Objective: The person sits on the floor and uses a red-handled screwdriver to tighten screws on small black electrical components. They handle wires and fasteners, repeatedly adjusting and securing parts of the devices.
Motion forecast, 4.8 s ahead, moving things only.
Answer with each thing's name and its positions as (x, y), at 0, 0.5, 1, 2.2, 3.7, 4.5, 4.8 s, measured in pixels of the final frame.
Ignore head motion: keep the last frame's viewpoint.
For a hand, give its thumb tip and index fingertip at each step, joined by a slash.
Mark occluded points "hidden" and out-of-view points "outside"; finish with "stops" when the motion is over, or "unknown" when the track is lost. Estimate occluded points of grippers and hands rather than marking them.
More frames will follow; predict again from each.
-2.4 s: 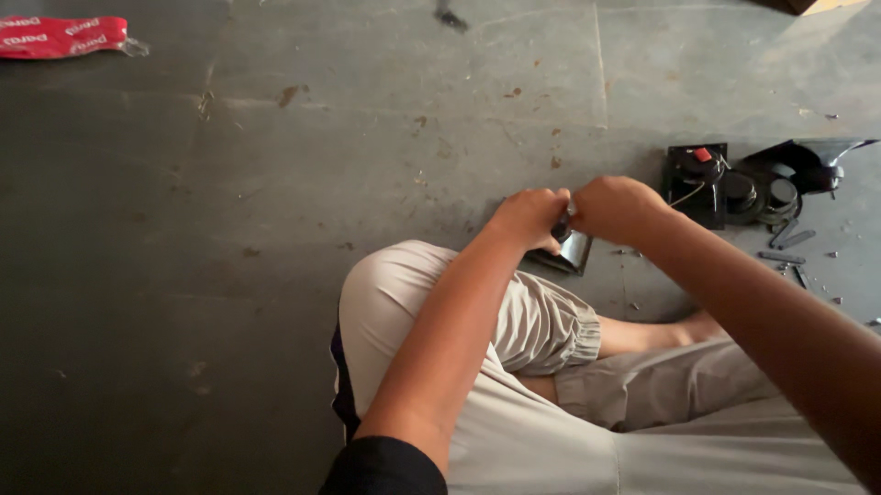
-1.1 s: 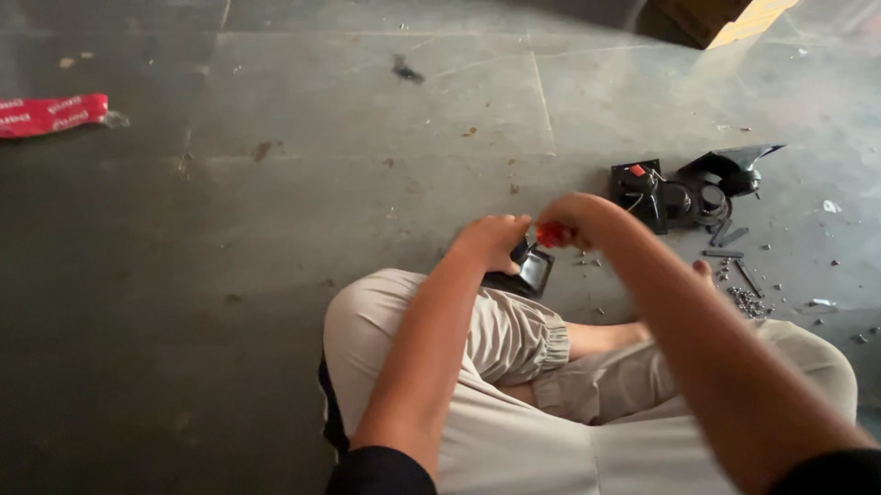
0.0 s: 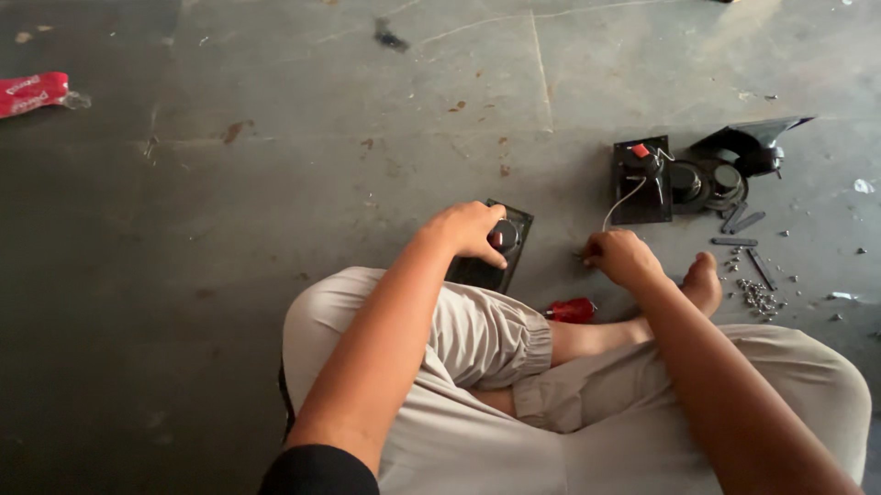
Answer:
red-handled screwdriver: (570, 312) (570, 312) (570, 312) (570, 312) (560, 319) (566, 240) (565, 234)
black horn tweeter: (496, 249) (500, 254) (507, 261) stops
small metal screw: (580, 254) (547, 239) (540, 249) (534, 262) hidden (528, 250) (527, 245)
left hand: (500, 267)/(496, 225) (497, 275)/(497, 235) (498, 287)/(502, 246) (498, 287)/(502, 247) (494, 278)/(495, 241) (501, 281)/(518, 233) (502, 281)/(519, 231)
right hand: (587, 261)/(589, 251) (550, 245)/(551, 236) (544, 250)/(542, 245) (543, 252)/(543, 251) (566, 328)/(558, 312) (565, 255)/(565, 229) (562, 247)/(562, 224)

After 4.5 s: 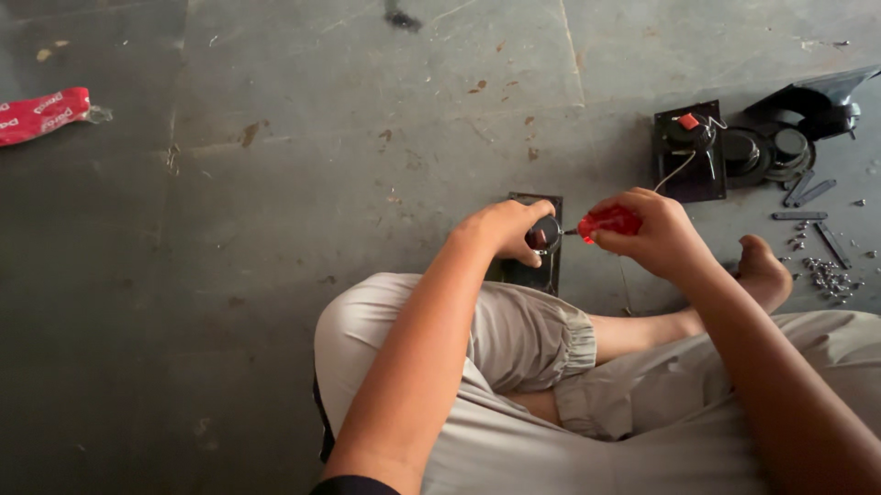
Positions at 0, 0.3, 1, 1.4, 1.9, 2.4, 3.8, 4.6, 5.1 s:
red-handled screwdriver: (603, 224) (602, 218) (591, 219) (587, 217) (593, 214) (586, 216) (575, 222) (586, 214) (580, 216)
right hand: (602, 237)/(600, 209) (597, 230)/(597, 204) (581, 233)/(585, 210) (576, 224)/(587, 207) (581, 220)/(593, 206) (578, 223)/(591, 205) (569, 206)/(581, 191) (591, 216)/(593, 189) (576, 209)/(591, 188)

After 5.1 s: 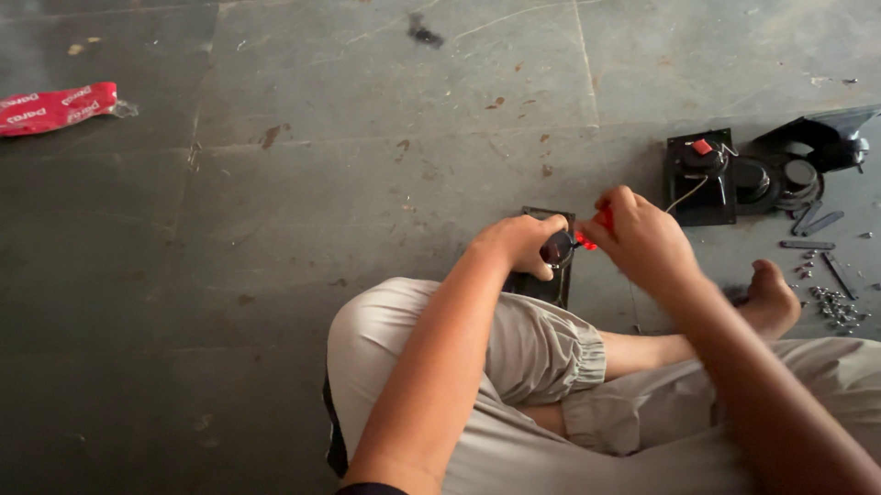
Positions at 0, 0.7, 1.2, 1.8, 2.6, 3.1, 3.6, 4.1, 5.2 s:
red-handled screwdriver: (591, 234) (591, 225) (579, 234) (591, 235) (594, 232) (602, 234) (607, 253) (600, 246) (605, 237)
black horn tweeter: (551, 257) (547, 259) (549, 258) (551, 258) (550, 257) (554, 257) (559, 256) (567, 254) (574, 255)
left hand: (543, 279)/(560, 228) (541, 282)/(557, 232) (542, 280)/(559, 231) (547, 280)/(564, 231) (544, 280)/(560, 232) (548, 280)/(564, 231) (551, 280)/(568, 230) (558, 277)/(574, 223) (563, 273)/(579, 224)
right hand: (585, 228)/(600, 208) (580, 225)/(605, 189) (584, 225)/(599, 205) (585, 234)/(601, 206) (582, 239)/(607, 205) (596, 236)/(615, 205) (600, 262)/(606, 230) (618, 257)/(591, 245) (596, 228)/(621, 216)

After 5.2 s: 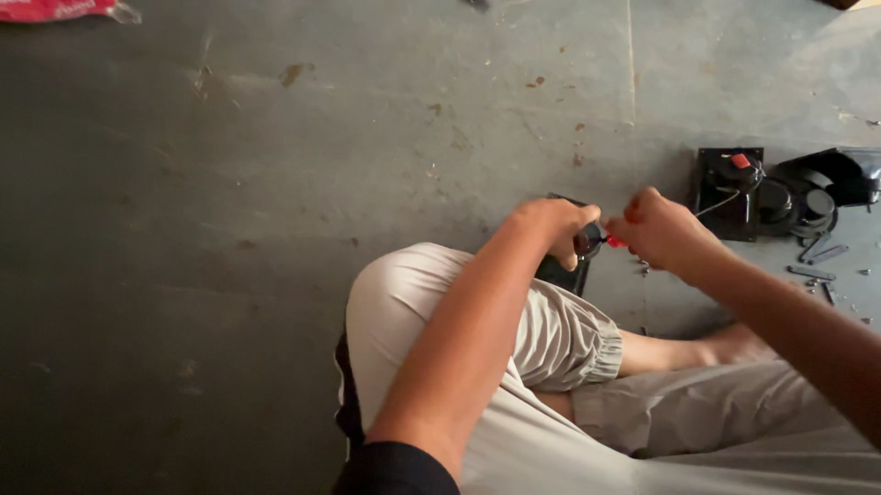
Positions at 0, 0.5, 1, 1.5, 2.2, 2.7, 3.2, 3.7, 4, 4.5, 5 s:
red-handled screwdriver: (617, 238) (613, 238) (613, 243) (619, 224) (668, 246) (629, 306) stops
black horn tweeter: (577, 252) (574, 250) (574, 253) (572, 249) (573, 247) (556, 246) (563, 253) stops
left hand: (563, 268)/(586, 222) (561, 268)/(586, 220) (561, 270)/(584, 224) (562, 268)/(584, 224) (559, 266)/(580, 218) (542, 257)/(567, 207) (542, 268)/(562, 220) stops
right hand: (605, 228)/(630, 220) (628, 248)/(634, 226) (608, 235)/(641, 240) (605, 236)/(635, 229) (654, 236)/(657, 247) (641, 274)/(646, 260) (629, 264)/(632, 257) (589, 247)/(592, 238) (587, 252)/(588, 242) (581, 259)/(584, 251) (596, 254)/(591, 235)

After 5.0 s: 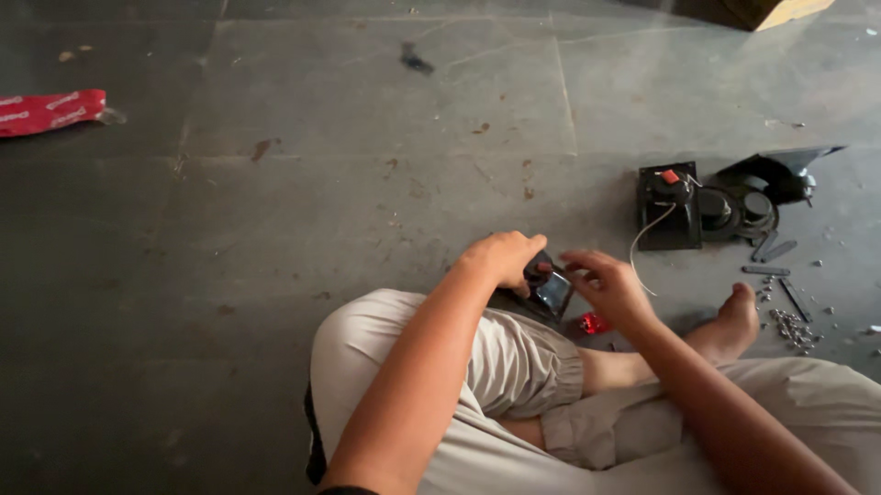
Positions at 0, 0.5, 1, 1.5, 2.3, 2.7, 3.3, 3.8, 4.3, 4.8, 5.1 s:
red-handled screwdriver: (593, 323) (597, 323) (614, 274) (592, 264) (586, 263) (588, 263) (575, 250) (566, 258) (553, 266) (567, 252) (564, 250)
left hand: (522, 296)/(534, 249) (529, 300)/(536, 249) (533, 291)/(535, 253) (533, 293)/(534, 253) (533, 294)/(536, 254) (533, 293)/(535, 254) (532, 293)/(529, 253) (532, 293)/(532, 254) (531, 292)/(529, 257) (557, 284)/(569, 249) (565, 244)/(563, 259)
right hand: (571, 277)/(564, 259) (600, 336)/(593, 310) (612, 288)/(617, 255) (590, 277)/(589, 239) (581, 275)/(584, 241) (586, 277)/(582, 240) (561, 248)/(585, 230) (551, 262)/(561, 231) (557, 268)/(557, 255) (567, 270)/(582, 223) (573, 262)/(580, 231)

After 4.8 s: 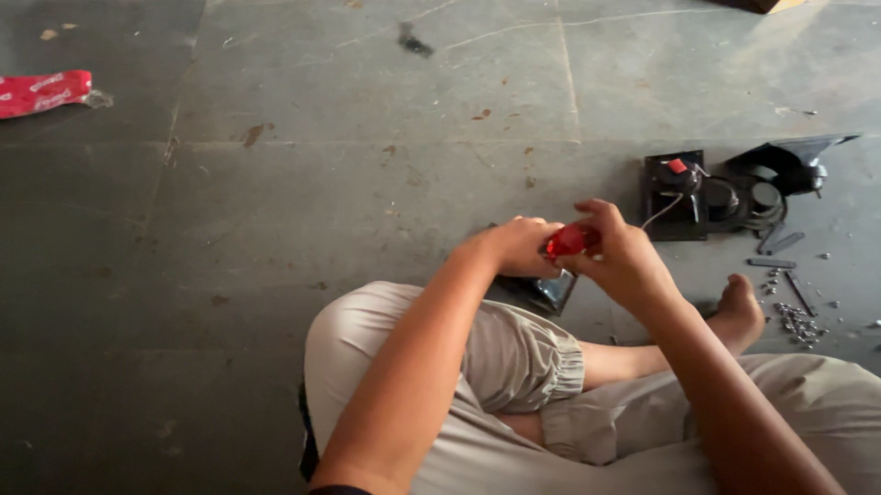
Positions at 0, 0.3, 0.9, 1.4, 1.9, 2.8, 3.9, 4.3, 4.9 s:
left hand: (557, 274)/(570, 239) (565, 234)/(563, 249) (575, 258)/(562, 245) (538, 297)/(552, 249) (520, 278)/(550, 243) stops
right hand: (567, 260)/(583, 212) (574, 253)/(582, 221) (566, 260)/(576, 235) (561, 263)/(584, 235) (563, 255)/(574, 219) (562, 261)/(569, 236) (552, 262)/(563, 232) (564, 240)/(600, 245) (569, 270)/(566, 229)

